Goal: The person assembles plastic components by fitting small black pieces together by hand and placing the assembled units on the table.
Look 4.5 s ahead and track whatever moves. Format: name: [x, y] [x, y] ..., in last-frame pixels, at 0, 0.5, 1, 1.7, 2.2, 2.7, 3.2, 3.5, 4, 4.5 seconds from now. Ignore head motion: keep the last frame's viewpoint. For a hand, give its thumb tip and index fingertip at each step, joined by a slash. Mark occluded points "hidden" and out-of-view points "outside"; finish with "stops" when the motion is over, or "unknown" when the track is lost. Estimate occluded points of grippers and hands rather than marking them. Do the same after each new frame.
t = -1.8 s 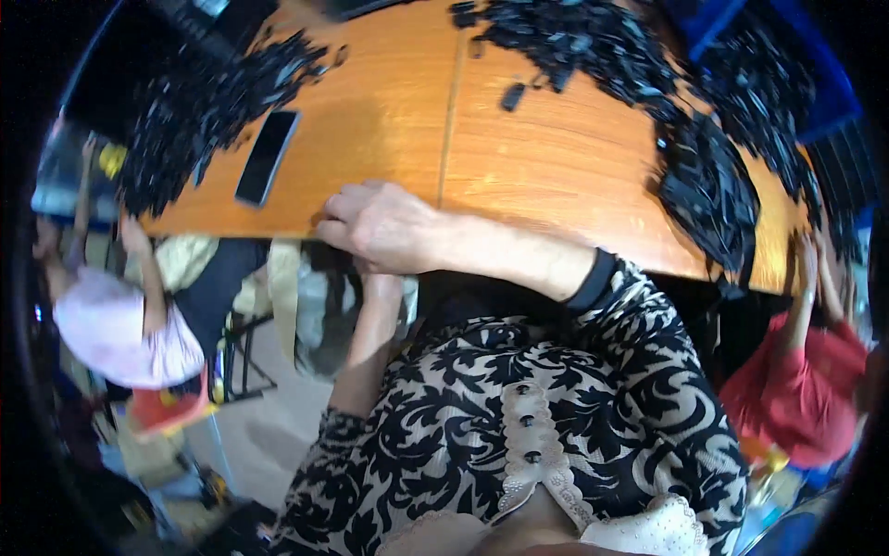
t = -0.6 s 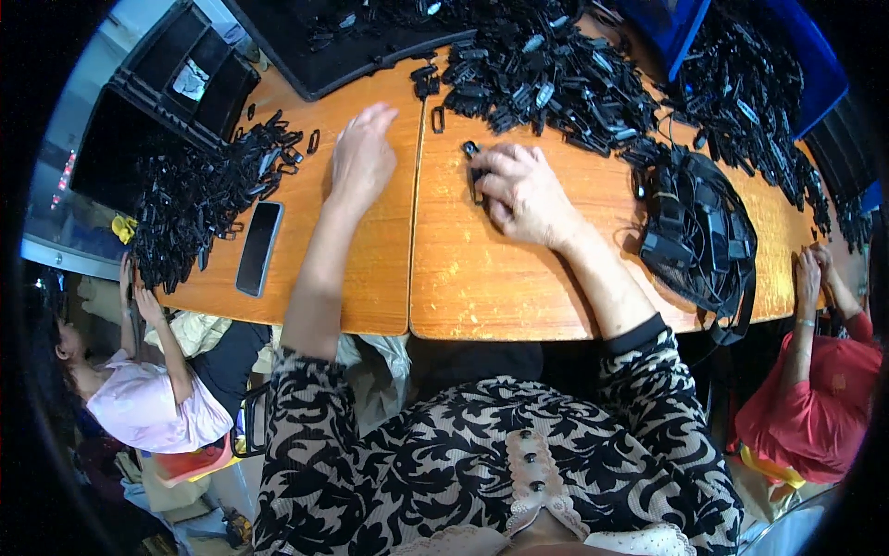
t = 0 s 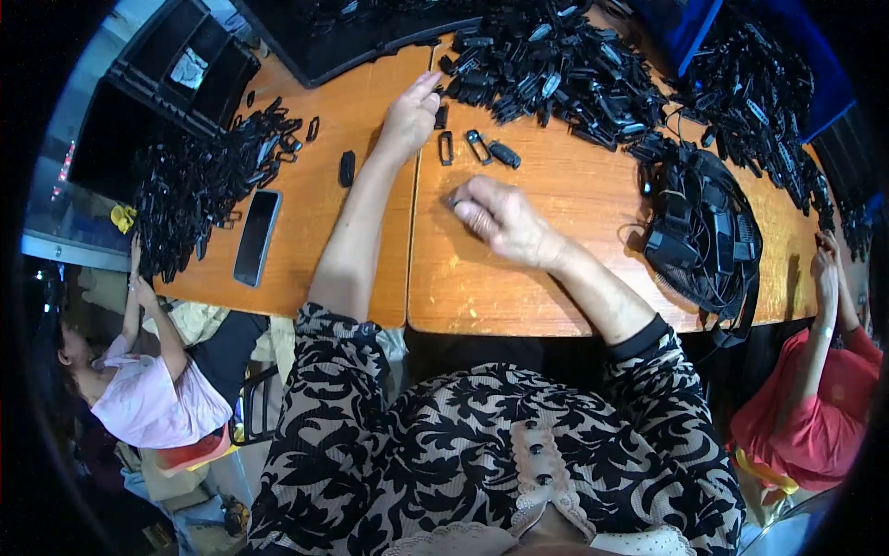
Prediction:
black plastic buckle frame: [444, 147] [428, 167] [477, 174] [483, 186] [473, 185] [380, 190] stops
black plastic clip: [440, 118] [440, 118] [440, 118] [440, 118] [440, 118] [440, 118] [447, 147] [468, 162] [474, 170] [470, 176]
left hand: [431, 95]/[440, 76] [426, 157]/[419, 147] [479, 192]/[483, 174] [491, 199]/[495, 172] [471, 199]/[481, 181] [396, 149]/[396, 130] [446, 156]/[445, 137] [474, 178]/[471, 149] [478, 186]/[486, 162] [481, 186]/[492, 163]
right hand: [459, 210]/[463, 205] [468, 204]/[472, 191] [487, 170]/[493, 183] [487, 179]/[502, 197] [472, 184]/[487, 207] [471, 182]/[465, 173] [485, 164]/[484, 174] [487, 158]/[485, 176] [482, 162]/[485, 181] [479, 172]/[479, 181]

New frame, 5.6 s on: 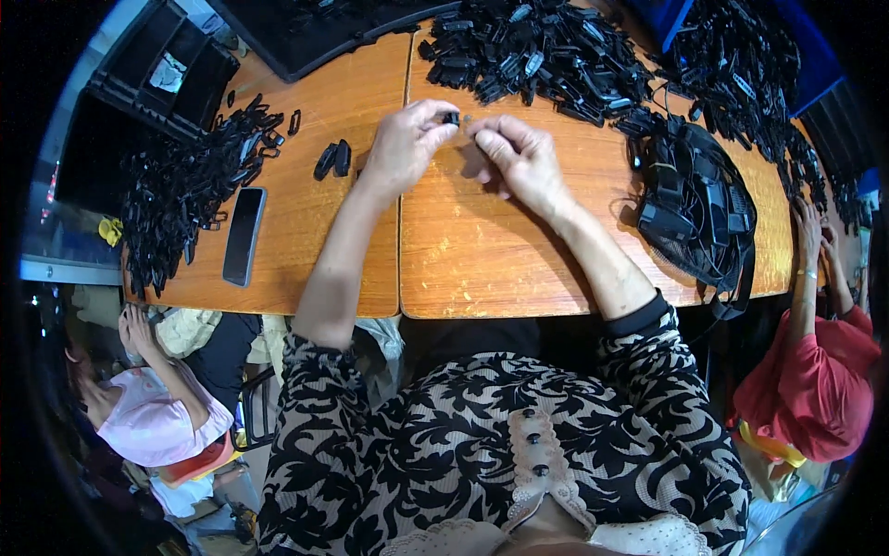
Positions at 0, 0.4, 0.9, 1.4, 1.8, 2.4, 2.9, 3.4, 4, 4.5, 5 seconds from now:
black plastic clip: [450, 118] [469, 145] [474, 163] [473, 147] [470, 155] [479, 159] [479, 161] [482, 162] [471, 157] [423, 160] hidden
left hand: [450, 133]/[451, 113] [466, 159]/[471, 137] [472, 168]/[489, 154] [475, 159]/[476, 121] [468, 163]/[473, 133] [479, 171]/[488, 140] [481, 172]/[493, 141] [476, 175]/[483, 149] [465, 164]/[462, 132] [411, 172]/[416, 150] [473, 151]/[483, 128]
right hand: [476, 137]/[469, 139] [478, 141]/[480, 138] [483, 161]/[501, 163] [483, 140]/[492, 147] [478, 152]/[488, 155] [487, 151]/[498, 155] [483, 164]/[498, 167] [483, 164]/[502, 173] [474, 154]/[464, 174] [611, 127]/[617, 129] [535, 145]/[533, 133]

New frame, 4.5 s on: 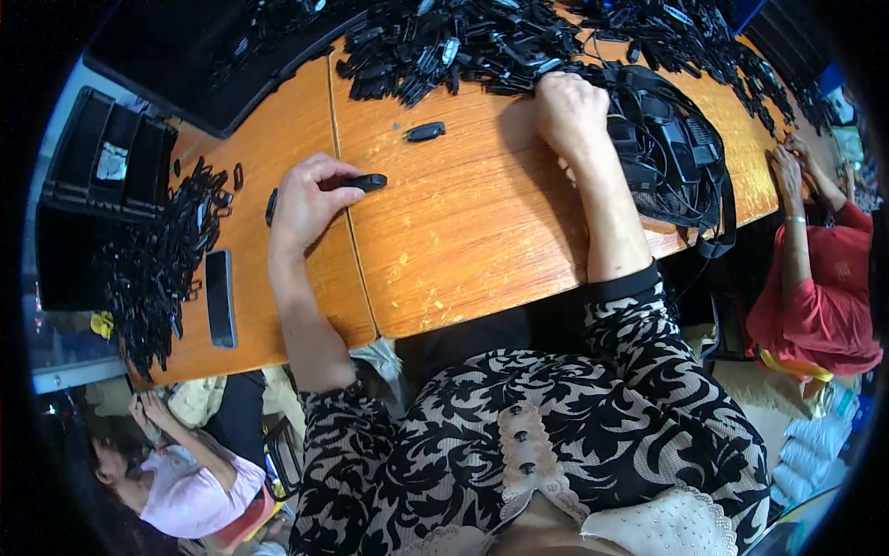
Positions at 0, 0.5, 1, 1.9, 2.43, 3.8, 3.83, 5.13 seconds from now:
black oval plastic piece: [425, 132] [418, 143] [409, 158] [398, 171] [330, 193] hidden hidden [309, 206]
black oval plastic piece: hidden hidden hidden hidden hidden [362, 139] [366, 139] [422, 163]
left hand: [357, 196]/[357, 173] [413, 158]/[415, 132] [417, 173]/[415, 149] [396, 181]/[399, 158] [326, 199]/[322, 168] [360, 151]/[364, 122] [363, 150]/[367, 119] [416, 164]/[428, 150]
right hand: [546, 94]/[553, 94] [473, 134]/[468, 123] [416, 149]/[431, 170] [398, 172]/[414, 187] [469, 115]/[477, 102] [467, 135]/[453, 126] [468, 135]/[454, 125] [424, 160]/[447, 175]

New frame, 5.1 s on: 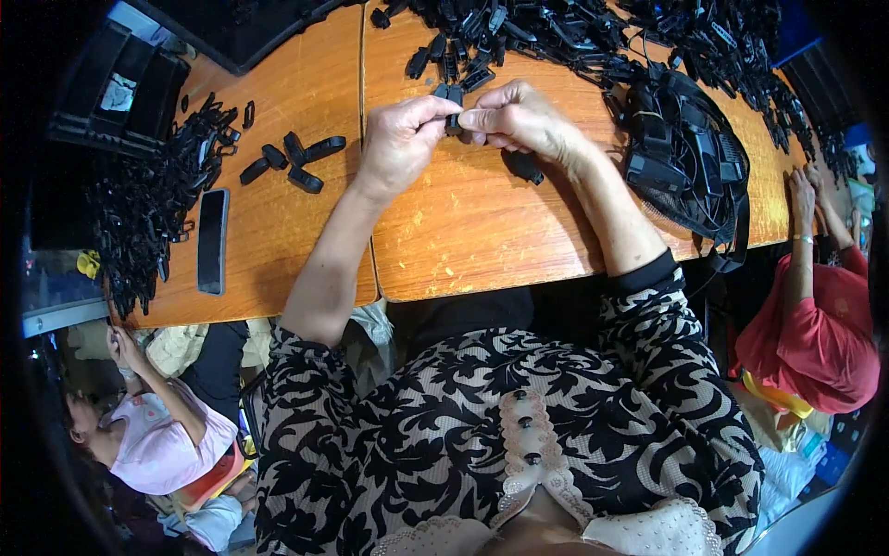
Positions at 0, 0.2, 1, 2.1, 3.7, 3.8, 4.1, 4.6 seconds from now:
left hand: [445, 123]/[461, 111] [437, 118]/[462, 108] [442, 120]/[463, 105] [404, 135]/[406, 112] [457, 128]/[463, 103] [459, 128]/[465, 103] [458, 125]/[462, 98] [470, 123]/[476, 86]
right hand: [457, 120]/[477, 140] [451, 119]/[472, 136] [462, 111]/[463, 131] [514, 101]/[504, 86] [457, 106]/[480, 124] [458, 106]/[481, 124] [456, 105]/[480, 121] [475, 96]/[466, 117]

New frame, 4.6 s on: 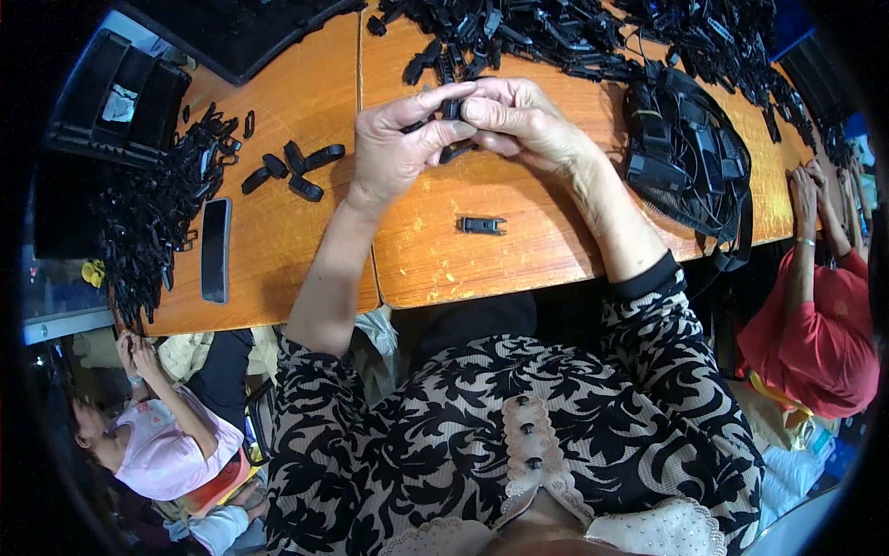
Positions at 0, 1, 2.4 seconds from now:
left hand: [464, 128]/[469, 91] [389, 65]/[374, 38] [413, 130]/[427, 116]
right hand: [466, 100]/[460, 122] [419, 138]/[427, 131] [465, 131]/[470, 118]

